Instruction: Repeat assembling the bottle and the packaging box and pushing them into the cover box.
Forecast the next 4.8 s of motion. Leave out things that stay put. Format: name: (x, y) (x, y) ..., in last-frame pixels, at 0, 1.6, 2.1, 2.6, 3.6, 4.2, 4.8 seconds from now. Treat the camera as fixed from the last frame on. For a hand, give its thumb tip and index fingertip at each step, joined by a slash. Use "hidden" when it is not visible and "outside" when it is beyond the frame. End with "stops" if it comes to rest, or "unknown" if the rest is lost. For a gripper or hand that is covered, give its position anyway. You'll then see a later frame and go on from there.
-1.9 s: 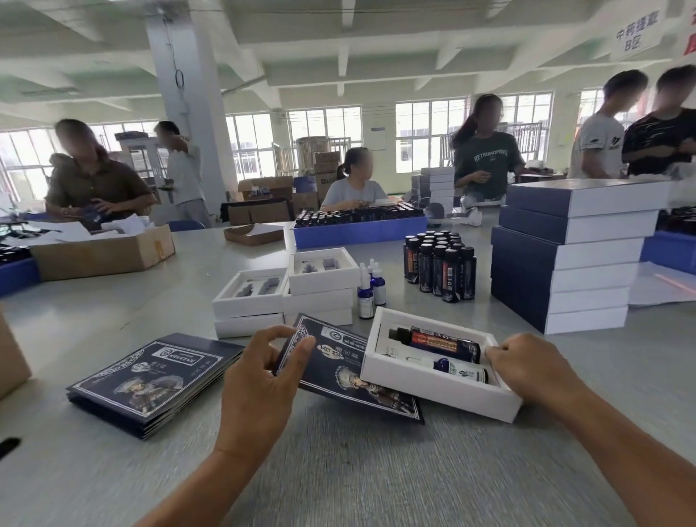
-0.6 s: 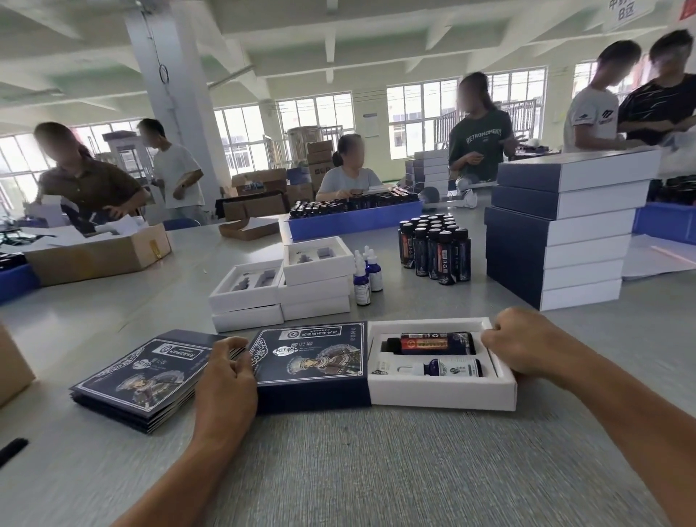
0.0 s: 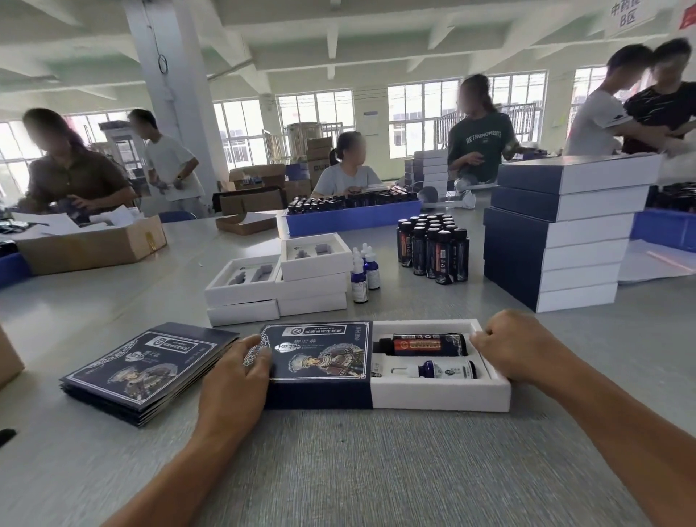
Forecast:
navy printed cover box: (315, 363) (521, 355) (609, 333) (614, 330) (621, 325) stops
right hand: (472, 334)/(494, 352) (558, 347)/(585, 355) (647, 334)/(693, 349) unknown

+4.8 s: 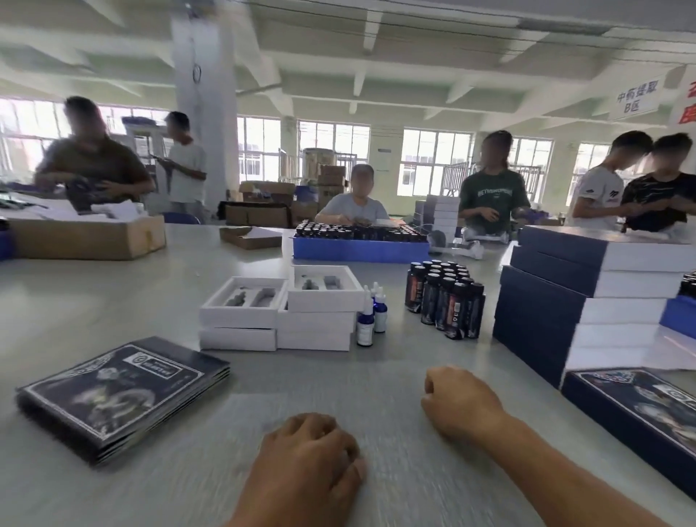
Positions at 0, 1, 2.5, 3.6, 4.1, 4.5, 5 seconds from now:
white foam tray: (325, 287) (331, 314) (364, 414) (356, 416) (361, 393) (360, 401) (360, 410)
blue dropper bottle: (365, 324) (365, 324) (330, 356) (331, 427) (330, 420) (330, 415) (330, 410)
black bottle with red label: hidden hidden hidden (453, 307) (453, 307) (453, 305) (418, 318)
left hand: (369, 456)/(363, 425) (340, 361)/(341, 332) (322, 389)/(329, 374) (336, 419)/(360, 406) (359, 409)/(364, 401) unknown
right hand: (431, 391)/(427, 397) (407, 372)/(404, 381) (337, 362)/(358, 363) (400, 358)/(396, 371) (440, 320)/(464, 324) (443, 318)/(465, 326) (416, 330)/(424, 340)

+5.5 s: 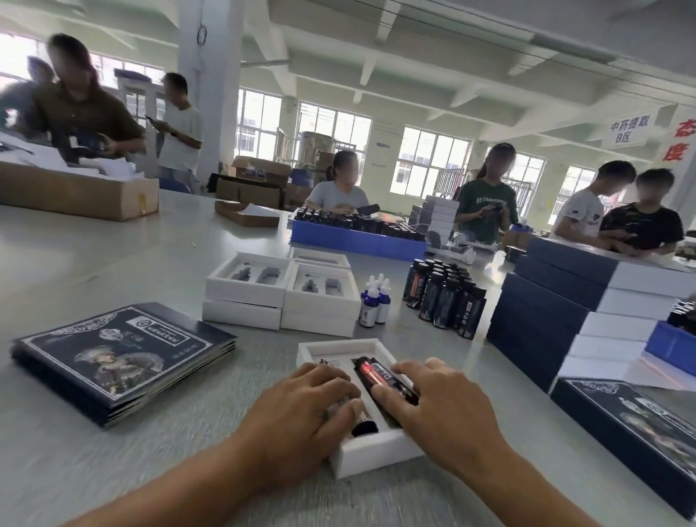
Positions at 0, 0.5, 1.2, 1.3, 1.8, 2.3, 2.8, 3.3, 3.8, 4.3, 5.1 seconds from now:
white foam tray: (359, 404) (360, 403) (359, 406) (359, 405) (355, 415) (351, 417) (419, 419) (415, 424) (422, 425) (457, 445) (451, 441)
blue dropper bottle: (357, 418) (358, 418) (360, 421) (360, 420) (361, 427) (362, 432) (432, 434) (432, 435) (440, 438) (475, 457) (470, 454)
black bottle with red label: (384, 380) (381, 384) (379, 387) (379, 387) (371, 403) (361, 400) (417, 404) (432, 404) (439, 406) (458, 423) (454, 420)
navy printed cover box: (125, 351) (125, 351) (125, 351) (125, 351) (125, 351) (166, 353) (302, 412) (297, 403) (308, 415) (271, 388) (297, 398)
left hand: (363, 399)/(367, 389) (361, 399)/(365, 391) (358, 400)/(363, 392) (360, 401)/(363, 393) (398, 429)/(359, 418) (148, 323)/(127, 320) (304, 406)/(292, 389) (278, 386)/(265, 352) (275, 387)/(270, 356) (221, 358)/(225, 338) (268, 329)/(270, 327)
right hand: (371, 384)/(386, 358) (372, 380)/(383, 367) (375, 398)/(380, 390) (377, 397)/(382, 389) (398, 402)/(382, 389) (400, 406)/(402, 418) (471, 421)/(498, 432) (467, 411)/(492, 461) (474, 409)/(488, 456) (501, 425)/(527, 462) (500, 422)/(522, 460)

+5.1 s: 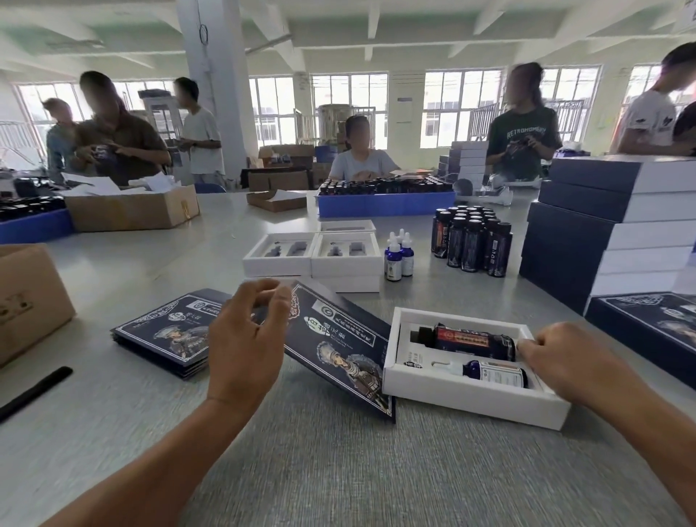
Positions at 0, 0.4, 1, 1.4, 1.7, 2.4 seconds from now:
white foam tray: (473, 365) (474, 364) (502, 359) (494, 357) (493, 358) (479, 370)
blue dropper bottle: (492, 374) (493, 372) (521, 366) (513, 363) (514, 364) (490, 379)
black bottle with red label: (464, 341) (464, 340) (496, 336) (492, 335) (491, 337) (464, 347)
left hand: (281, 283)/(285, 282) (295, 275)/(286, 260) (294, 320)/(272, 301) (298, 324)/(280, 312) (282, 320)/(271, 313) (283, 324)/(274, 316)
right hand: (520, 342)/(541, 372) (520, 341)/(539, 372) (549, 344)/(572, 367) (548, 344)/(567, 364) (550, 346)/(572, 367) (508, 348)/(532, 374)

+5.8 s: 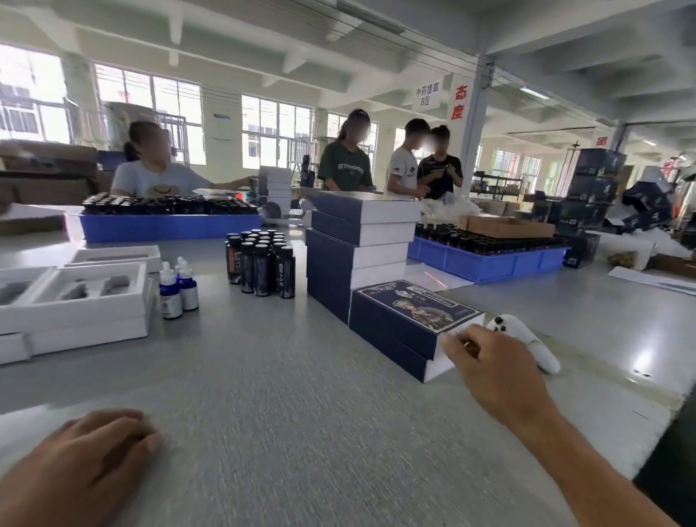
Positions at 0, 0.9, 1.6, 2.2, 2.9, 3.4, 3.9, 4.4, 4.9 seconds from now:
white foam tray: (16, 296) (16, 296) outside outside (90, 408) (84, 413) (102, 392) (197, 342) (206, 340)
blue dropper bottle: (170, 294) (170, 294) (170, 294) (203, 325) (113, 402) (107, 417) (113, 421) (198, 369) (207, 368)

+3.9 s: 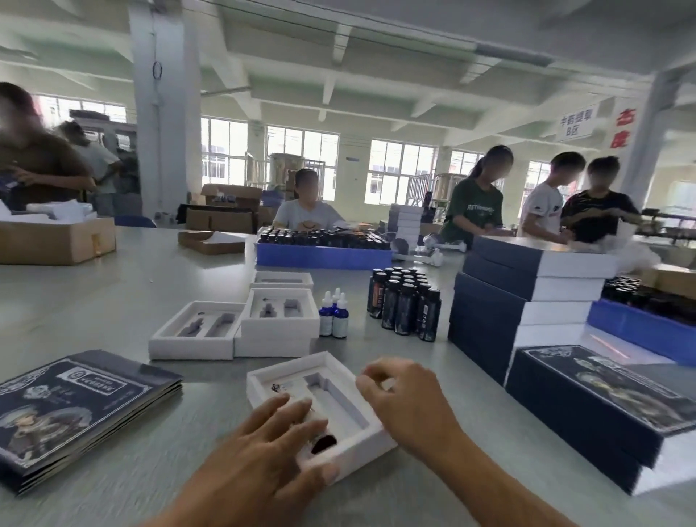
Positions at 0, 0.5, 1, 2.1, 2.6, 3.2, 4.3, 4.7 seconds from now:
white foam tray: (321, 411) (385, 372) (380, 367) (331, 419) (315, 440) (336, 428) (381, 442) (383, 437)
blue dropper bottle: (316, 437) (373, 404) (374, 405) (360, 436) (358, 433) (356, 430) (400, 440) (401, 436)
black bottle: (428, 315) (428, 315) (434, 313) (356, 398) (335, 413) (346, 403) (377, 414) (377, 407)
navy printed cover box: (71, 407) (71, 407) (71, 407) (71, 407) (71, 407) (66, 400) (226, 414) (252, 427)
left hand: (332, 468)/(337, 403) (396, 428)/(398, 385) (385, 409)/(374, 415) (374, 491)/(361, 414) (389, 508)/(355, 437) (114, 390)/(91, 414) (182, 377)/(180, 346) (207, 381)/(205, 364)
right hand: (355, 376)/(353, 379) (420, 338)/(433, 342) (424, 328)/(438, 332) (367, 406)/(357, 385) (374, 405)/(372, 393) (394, 403)/(393, 390) (424, 401)/(448, 440) (426, 398)/(446, 436)

